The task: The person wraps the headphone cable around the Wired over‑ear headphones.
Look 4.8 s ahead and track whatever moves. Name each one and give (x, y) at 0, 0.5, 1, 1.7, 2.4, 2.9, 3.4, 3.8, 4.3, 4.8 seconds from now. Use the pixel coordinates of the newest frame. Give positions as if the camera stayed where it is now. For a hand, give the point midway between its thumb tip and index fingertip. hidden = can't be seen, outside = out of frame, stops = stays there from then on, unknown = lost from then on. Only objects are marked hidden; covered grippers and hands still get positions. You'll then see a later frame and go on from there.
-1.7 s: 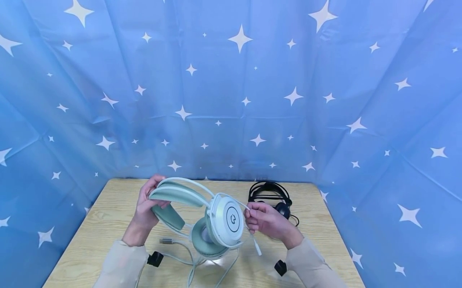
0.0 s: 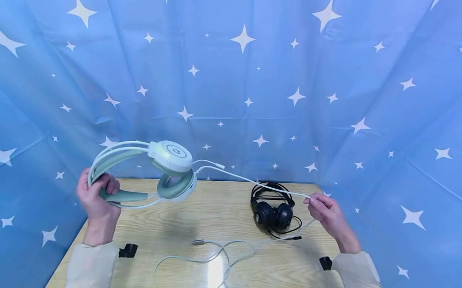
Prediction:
mint green wired headphones: (150, 172) (172, 176) (198, 204) (219, 226) (232, 212) (227, 179) (222, 173) (217, 174) (215, 176) (209, 178)
left hand: (111, 174) (148, 173) (182, 185) (196, 197) (195, 187) (190, 174) (191, 173) (191, 174) (191, 177) (187, 179)
right hand: (314, 203) (296, 213) (268, 205) (241, 199) (248, 200) (234, 215) (234, 216) (231, 218) (230, 222) (243, 220)

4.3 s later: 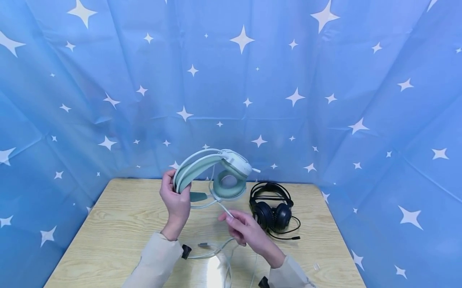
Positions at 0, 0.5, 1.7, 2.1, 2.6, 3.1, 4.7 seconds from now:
mint green wired headphones: (214, 176) (208, 177) (212, 193) (214, 203) (213, 212) (214, 221) (216, 211)
left hand: (190, 177) (186, 179) (195, 187) (198, 190) (198, 194) (193, 199) (185, 190)
right hand: (229, 221) (241, 220) (256, 202) (255, 200) (257, 198) (250, 200) (247, 214)

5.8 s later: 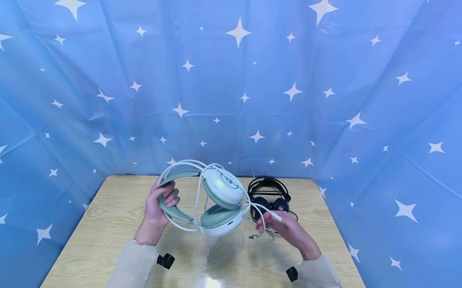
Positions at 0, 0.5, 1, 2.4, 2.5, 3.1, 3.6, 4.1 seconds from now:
mint green wired headphones: (206, 198) (201, 194) (190, 192) (219, 194) (219, 195) (226, 199) (216, 181) (209, 177)
left hand: (174, 185) (171, 185) (162, 185) (187, 185) (187, 185) (192, 187) (185, 182) (181, 180)
right hand: (272, 220) (277, 228) (294, 216) (239, 202) (235, 201) unknown

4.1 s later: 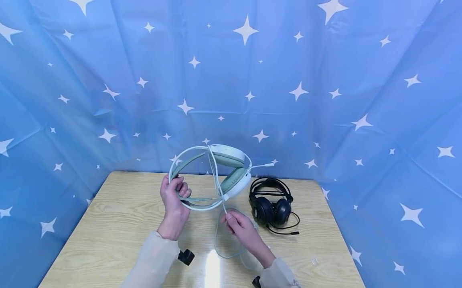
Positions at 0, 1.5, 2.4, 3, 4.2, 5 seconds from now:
mint green wired headphones: (212, 176) (207, 180) (208, 191) (209, 196) (206, 212) (209, 219)
left hand: (185, 178) (187, 180) (195, 185) (198, 187) (196, 193) (191, 197)
right hand: (231, 220) (234, 221) (246, 211) (248, 208) (250, 201) (246, 195)

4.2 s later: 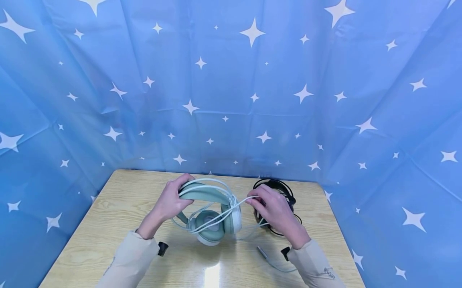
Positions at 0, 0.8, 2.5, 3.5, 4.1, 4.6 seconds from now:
mint green wired headphones: (210, 211) (213, 219) (211, 208) (208, 197) (206, 190) (202, 188)
left hand: (200, 193) (196, 196) (179, 186) (179, 182) (175, 182) (172, 182)

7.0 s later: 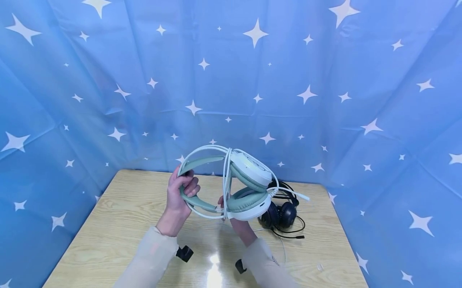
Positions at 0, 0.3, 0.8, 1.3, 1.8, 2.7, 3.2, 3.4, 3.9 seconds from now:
mint green wired headphones: (229, 182) (224, 173) (219, 169) (218, 170) (219, 172) (218, 178) (219, 183) (219, 186) (216, 194)
left hand: (194, 176) (190, 173) (187, 170) (187, 172) (191, 172) (198, 176) (202, 180) (202, 181) (201, 186)

